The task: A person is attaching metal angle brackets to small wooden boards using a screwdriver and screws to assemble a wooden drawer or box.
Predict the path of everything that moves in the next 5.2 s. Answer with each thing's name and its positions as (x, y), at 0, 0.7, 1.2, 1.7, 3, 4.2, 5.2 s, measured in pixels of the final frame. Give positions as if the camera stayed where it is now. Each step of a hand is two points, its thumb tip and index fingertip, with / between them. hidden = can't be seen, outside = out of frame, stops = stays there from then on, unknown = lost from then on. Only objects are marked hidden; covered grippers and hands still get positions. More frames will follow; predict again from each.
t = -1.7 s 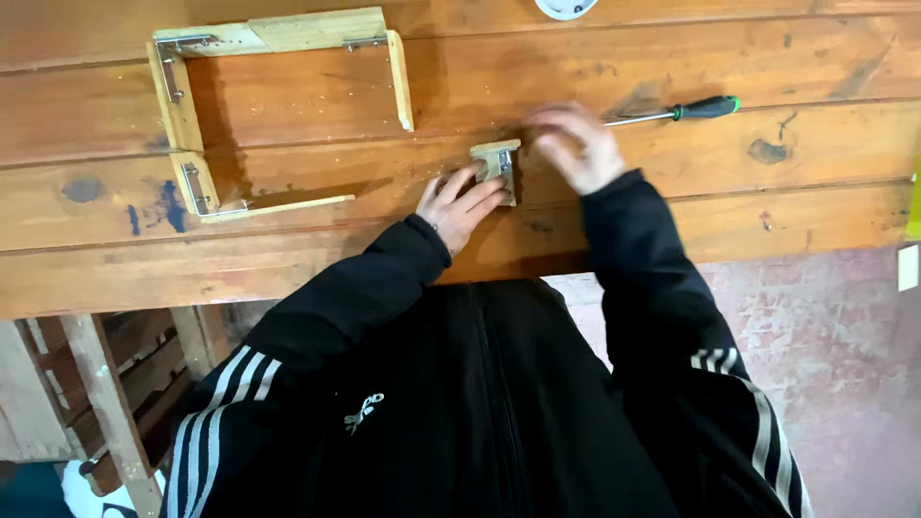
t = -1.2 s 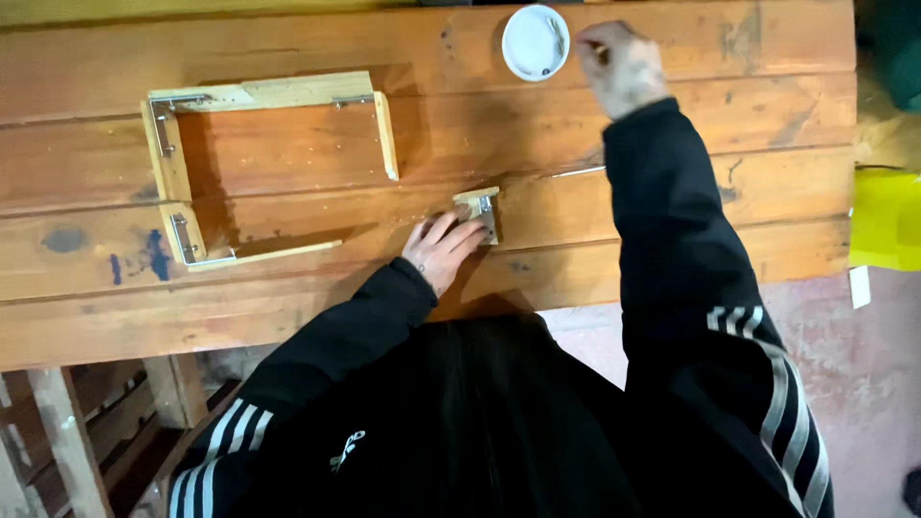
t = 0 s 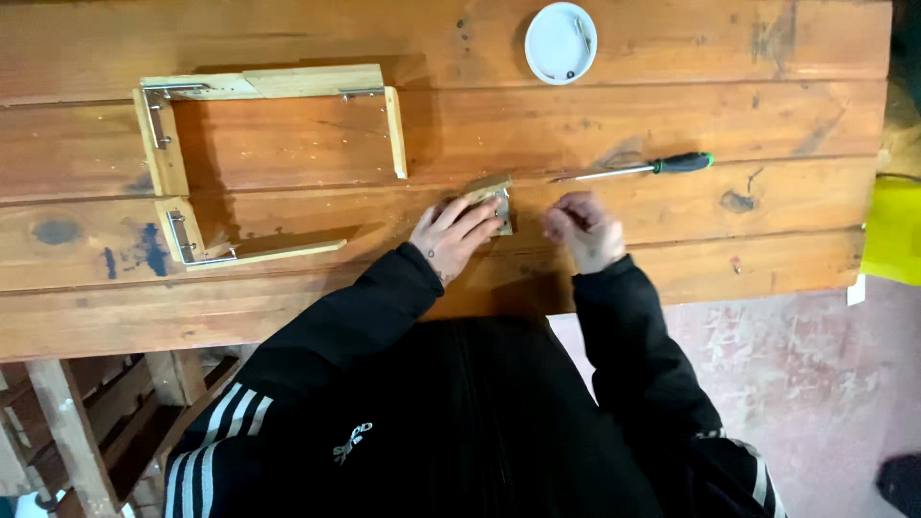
longer rectangular wooden board: (488, 187) (488, 187) (488, 187) (497, 175) (566, 211) (498, 206) (520, 188)
metal angle bracket: (504, 206) (504, 206) (504, 206) (501, 206) (571, 262) (523, 238) (561, 228)
left hand: (496, 235)/(500, 217) (489, 235)/(497, 218) (484, 233)/(494, 219) (484, 232)/(488, 224) (534, 253)/(544, 229) (524, 237)/(508, 214) (532, 233)/(511, 189)
right hand: (552, 207)/(555, 203) (505, 224)/(507, 220) (505, 228)/(523, 213) (498, 188)/(510, 172) (577, 239)/(553, 242) (514, 251)/(521, 225) (592, 229)/(574, 216)

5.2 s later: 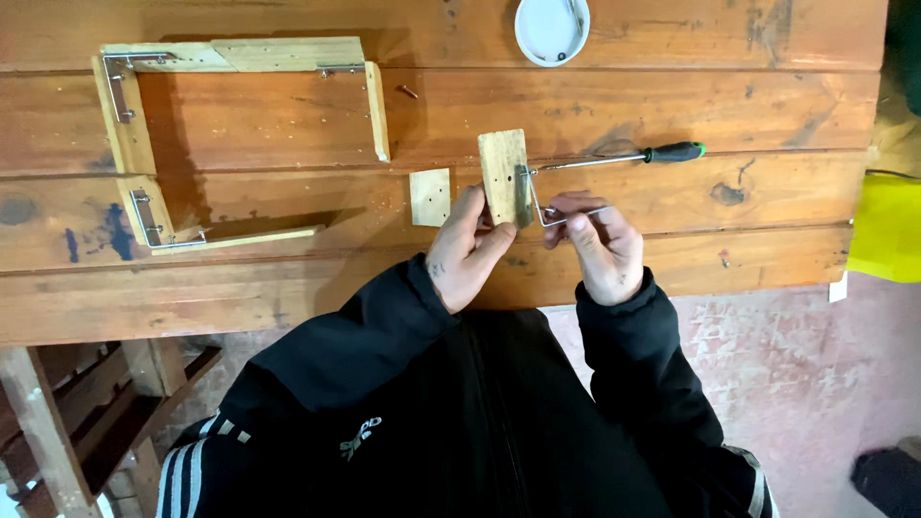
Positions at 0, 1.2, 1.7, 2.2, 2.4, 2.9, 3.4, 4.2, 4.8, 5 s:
longer rectangular wooden board: (505, 176) (507, 185) (527, 188) (531, 188) (529, 185) (535, 176) (535, 177) (518, 179) (517, 221) (526, 233)
metal angle bracket: (545, 217) (522, 229) (531, 233) (527, 231) (524, 237) (521, 232) (519, 236) (510, 233) (500, 260) (498, 242)
left hand: (515, 221)/(495, 176) (511, 225)/(507, 197) (515, 226)/(518, 196) (509, 221)/(510, 191) (508, 223)/(507, 194) (504, 218)/(510, 180) (496, 224)/(507, 175) (494, 228)/(498, 197) (499, 234)/(504, 218) (508, 233)/(505, 225)
right hand: (578, 218)/(560, 204) (554, 234)/(536, 230) (533, 222)/(542, 215) (535, 226)/(533, 229) (538, 227)/(539, 241) (540, 220)/(539, 228) (531, 231)/(528, 230) (527, 219)/(532, 220) (506, 248)/(529, 205) (503, 257)/(514, 212)

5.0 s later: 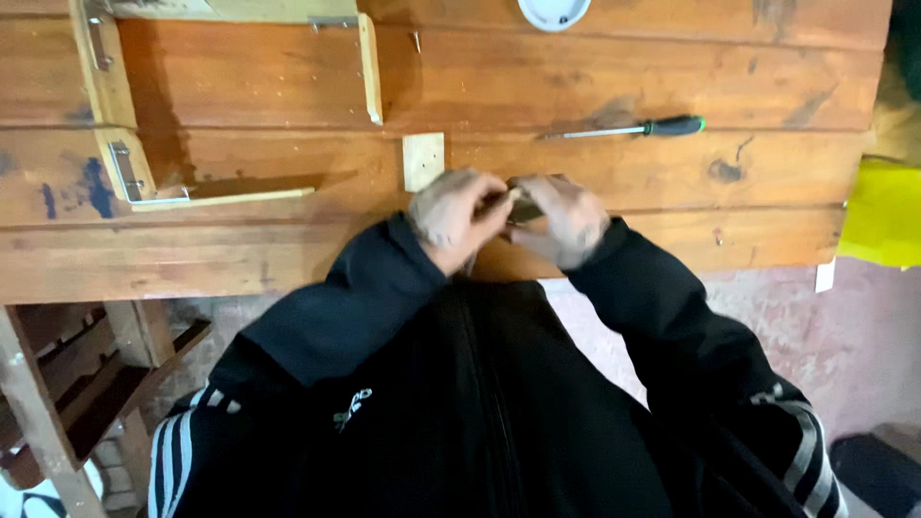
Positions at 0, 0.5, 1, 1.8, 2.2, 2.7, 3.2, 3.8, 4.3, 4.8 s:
screwdriver with green and black handle: (640, 129) (640, 129) (640, 129) (727, 212) (629, 200) (592, 199) (506, 207) (492, 222) (536, 223) (518, 221)
longer rectangular wooden board: (524, 206) (502, 212) (506, 184) (505, 207) stops
metal angle bracket: (496, 212) (493, 187) (498, 158) (498, 172) stops
left hand: (506, 204)/(503, 196) (493, 197)/(487, 162) (487, 180)/(483, 160) (497, 166)/(498, 167) (505, 162)/(501, 158) stops
right hand: (499, 229)/(513, 183) (497, 188)/(511, 168) (508, 166)/(511, 136) (776, 217)/(781, 190) (674, 168)/(704, 140) (609, 151)/(642, 133) (523, 176)/(558, 154) (548, 186)/(533, 163) (551, 193)/(545, 149) (541, 198)/(537, 175)

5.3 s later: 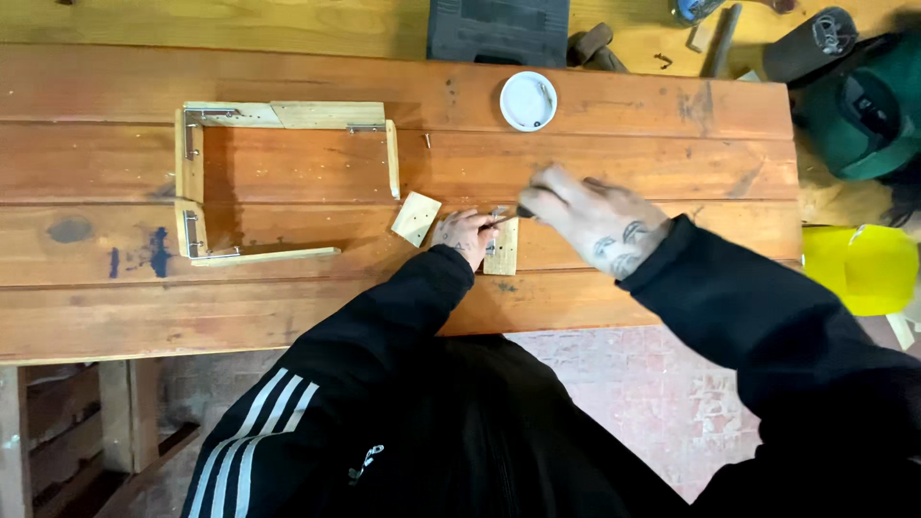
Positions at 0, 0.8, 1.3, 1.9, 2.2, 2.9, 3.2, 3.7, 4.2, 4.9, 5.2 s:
screwdriver with green and black handle: (521, 211) (523, 199) (521, 203) (500, 193) (511, 203) (526, 196) (520, 210) (587, 190) (614, 192) stops
longer rectangular wooden board: (501, 246) (501, 246) (501, 246) (501, 246) (501, 246) (501, 246) (490, 241) (474, 235) (479, 237) (543, 249) (522, 250)
metal angle bracket: (494, 233) hidden hidden hidden hidden hidden hidden (490, 229) (488, 222) (557, 226) (542, 234)
left hand: (502, 230)/(493, 223) (545, 216)/(543, 195) (547, 205)/(527, 213) (531, 201)/(529, 202) (552, 224)/(543, 209) (540, 227)/(517, 226) (535, 218)/(535, 213) (474, 257)/(476, 216) (472, 261)/(472, 225) (538, 274)/(531, 231) (512, 262)/(477, 226)
right hand: (537, 217)/(543, 203) (520, 204)/(553, 197) (518, 199)/(555, 195) (497, 199)/(536, 180) (514, 200)/(539, 187) (521, 203)/(552, 205) (521, 209)/(566, 213) (618, 179)/(643, 180) (646, 207)/(657, 184) (534, 236)/(541, 214) (524, 232)/(533, 223)

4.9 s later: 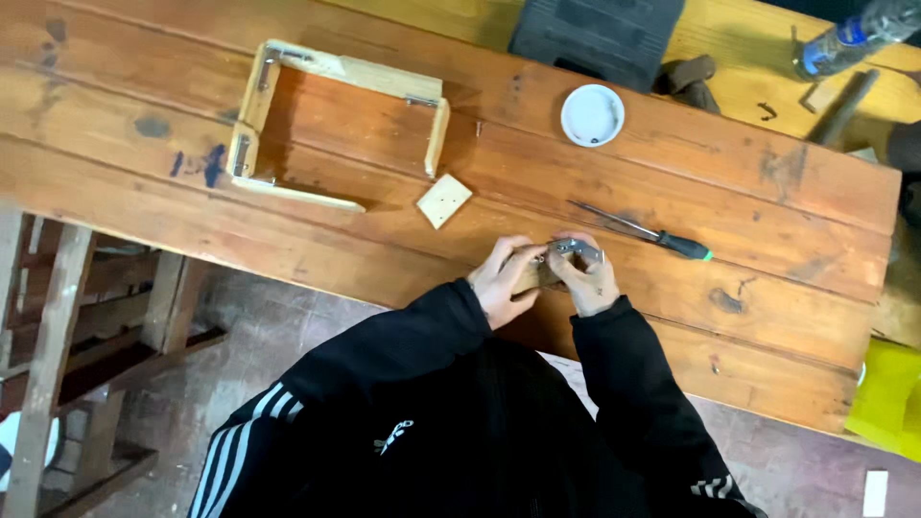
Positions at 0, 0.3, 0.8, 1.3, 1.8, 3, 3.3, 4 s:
longer rectangular wooden board: (551, 268) (533, 263) (480, 253) (472, 269) (552, 221) (512, 192) stops
short squarish wooden board: (443, 200) (443, 200) (443, 200) (443, 200) (489, 216) (501, 226) stops
metal angle bracket: (573, 249) (559, 253) (502, 265) (486, 280) (529, 249) (515, 213) stops
left hand: (539, 290)/(543, 245) (514, 271)/(493, 225) (493, 250)/(475, 228) (464, 262)/(455, 224) (483, 248)/(476, 220) (489, 235)/(508, 225) stops
right hand: (550, 252)/(564, 232) (541, 246)/(554, 240) (510, 286)/(510, 258) (480, 279)/(487, 268) (545, 232)/(559, 233) (516, 198)/(527, 196) (539, 163)/(534, 150) (591, 157)/(599, 142)

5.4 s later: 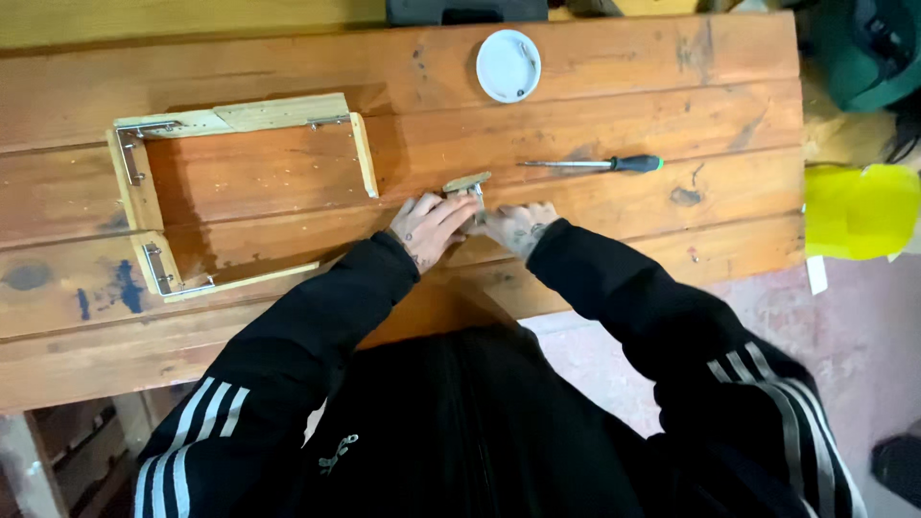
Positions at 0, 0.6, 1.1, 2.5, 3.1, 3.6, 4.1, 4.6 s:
screwdriver with green and black handle: (607, 164) (607, 164) (607, 164) (607, 164) (603, 167) (600, 212) (555, 188) (535, 186)
left hand: (471, 236)/(477, 204) (450, 230)/(468, 208) (449, 226)/(472, 212) (467, 207)/(465, 196) (473, 201)/(467, 197) stops
right hand: (486, 224)/(501, 223) (524, 51)/(526, 38) (518, 58)/(503, 41) (479, 206)/(473, 206) (618, 175)/(625, 152) (645, 185)/(666, 169) (579, 160)/(596, 138) (555, 156)/(574, 125)

